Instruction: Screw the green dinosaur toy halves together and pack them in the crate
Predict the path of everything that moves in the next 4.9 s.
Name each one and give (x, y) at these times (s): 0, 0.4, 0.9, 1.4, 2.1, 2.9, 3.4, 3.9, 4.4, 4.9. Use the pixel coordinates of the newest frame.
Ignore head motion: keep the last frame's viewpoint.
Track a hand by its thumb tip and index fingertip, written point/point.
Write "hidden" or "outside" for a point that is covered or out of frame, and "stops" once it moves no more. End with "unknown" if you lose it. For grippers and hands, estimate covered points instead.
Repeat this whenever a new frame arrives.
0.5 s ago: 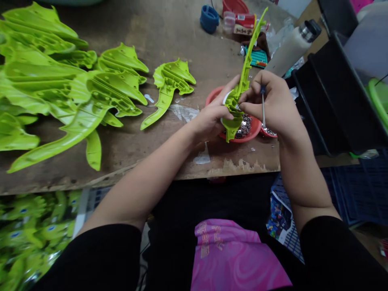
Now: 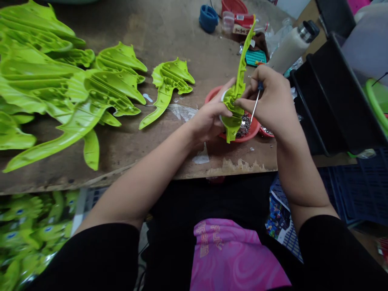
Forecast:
green dinosaur toy half: (235, 103) (234, 101) (244, 105) (250, 108) (251, 107) (253, 110) (243, 119) (244, 116) (241, 98) (243, 99)
blue-handled screwdriver: (258, 99) (268, 124) (289, 116) (293, 117) (285, 115) (263, 114) (266, 107) (256, 105) (247, 104) (245, 105)
left hand: (232, 115)/(241, 78) (229, 98)/(240, 85) (229, 98)/(238, 81) (232, 102)/(243, 84) (233, 105)/(244, 87) (245, 99)/(245, 88) (231, 109)/(248, 105) (233, 111)/(246, 97) (234, 108)/(227, 88) (247, 102)/(230, 92)
right hand: (229, 104)/(257, 93) (263, 126)/(271, 119) (273, 118)/(288, 113) (275, 117)/(290, 113) (266, 116)/(282, 111) (226, 107)/(252, 106) (233, 103)/(258, 102) (257, 91)/(246, 92) (243, 103)/(250, 107) (238, 106)/(258, 106)

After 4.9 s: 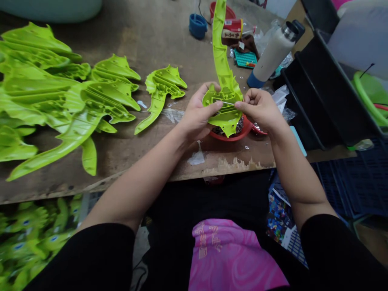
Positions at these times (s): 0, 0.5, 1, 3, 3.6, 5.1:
green dinosaur toy half: (226, 99) (229, 103) (226, 103) (271, 230) (303, 246) hidden
green dinosaur toy half: (162, 86) (162, 86) (162, 86) (171, 58) (263, 114) (218, 91)
blue-handled screwdriver: (235, 104) (232, 107) (256, 97) hidden (297, 148) (243, 106)
left hand: (232, 102)/(218, 93) (234, 101)/(219, 98) (231, 115)/(225, 98) (189, 82)/(173, 56) (251, 154)/(244, 106) (230, 105)/(219, 89)
right hand: (228, 106)/(248, 105) (224, 108)/(251, 107) (232, 84)/(228, 109) (271, 205)/(271, 202) (275, 140)/(287, 140) (219, 95)/(235, 99)

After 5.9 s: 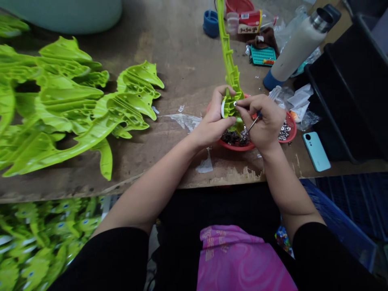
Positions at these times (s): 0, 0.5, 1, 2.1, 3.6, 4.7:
green dinosaur toy half: (232, 99) (229, 99) (228, 97) (237, 106) (241, 123) (239, 105)
blue-handled screwdriver: (255, 121) (301, 115) (275, 126) (305, 118) hidden (247, 109)
left hand: (234, 126)/(234, 95) (231, 107)/(224, 84) (222, 93)/(228, 73) (230, 104)/(232, 104) (233, 123)/(248, 111) (236, 114)/(227, 98)
right hand: (240, 106)/(247, 118) (279, 105)/(291, 110) (269, 129)/(276, 123) (285, 119)/(302, 113) unknown

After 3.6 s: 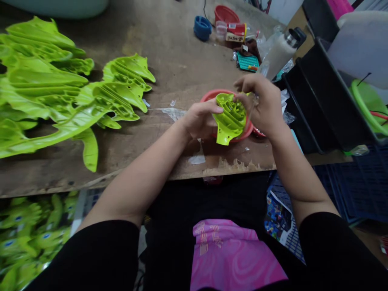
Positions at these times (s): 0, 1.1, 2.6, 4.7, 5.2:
green dinosaur toy half: (232, 115) (230, 99) (230, 102) (266, 234) (266, 230)
green dinosaur toy half: (108, 100) (108, 100) (108, 100) (85, 99) (109, 110)
blue-handled screwdriver: hidden (236, 105) (252, 109) hidden hidden
left hand: (225, 113)/(237, 105) (227, 107)/(218, 94) (236, 111)/(226, 100) (159, 117)/(117, 79) (157, 119)/(143, 91)

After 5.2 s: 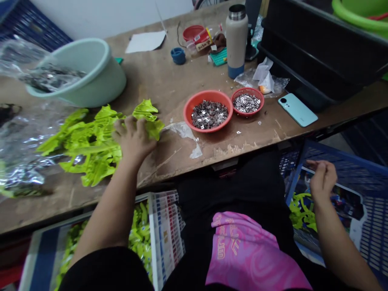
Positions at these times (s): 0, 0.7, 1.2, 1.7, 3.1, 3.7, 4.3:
green dinosaur toy half: (130, 139) (157, 85) (164, 92) (159, 95) stops
blue-handled screwdriver: hidden (213, 89) (212, 119) (210, 112) (211, 108) (213, 119) (209, 99)
left hand: (159, 134)/(147, 120) (178, 98)/(172, 80) (168, 86)/(183, 82) (159, 89)/(173, 77) (160, 99)/(166, 85) (160, 100)/(168, 88) (161, 97)/(166, 82)
right hand: (322, 162)/(312, 163) (182, 89)/(187, 81) (211, 121)/(205, 121) (209, 116)/(206, 114) (205, 114)/(202, 113) (214, 119)/(209, 118) (191, 105)/(207, 96)

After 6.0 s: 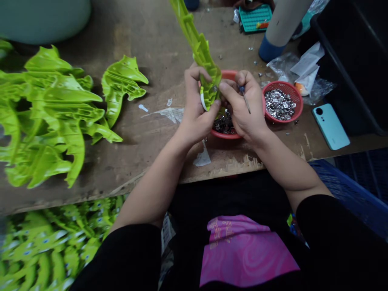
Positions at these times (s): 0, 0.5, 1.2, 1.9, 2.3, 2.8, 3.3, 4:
green dinosaur toy half: hidden hidden (205, 81) (210, 85) (209, 88) (212, 86) (223, 98) (219, 99)
blue-handled screwdriver: (244, 96) (242, 99) (284, 102) (306, 91) (288, 101) (289, 94) (269, 95) (244, 103)
right hand: (207, 83)/(220, 78) (209, 85)/(215, 82) (278, 106)/(277, 100) (286, 94)/(287, 87) (280, 102)/(277, 98) (278, 98)/(281, 92) (245, 88)/(250, 84) (215, 92)/(224, 99)

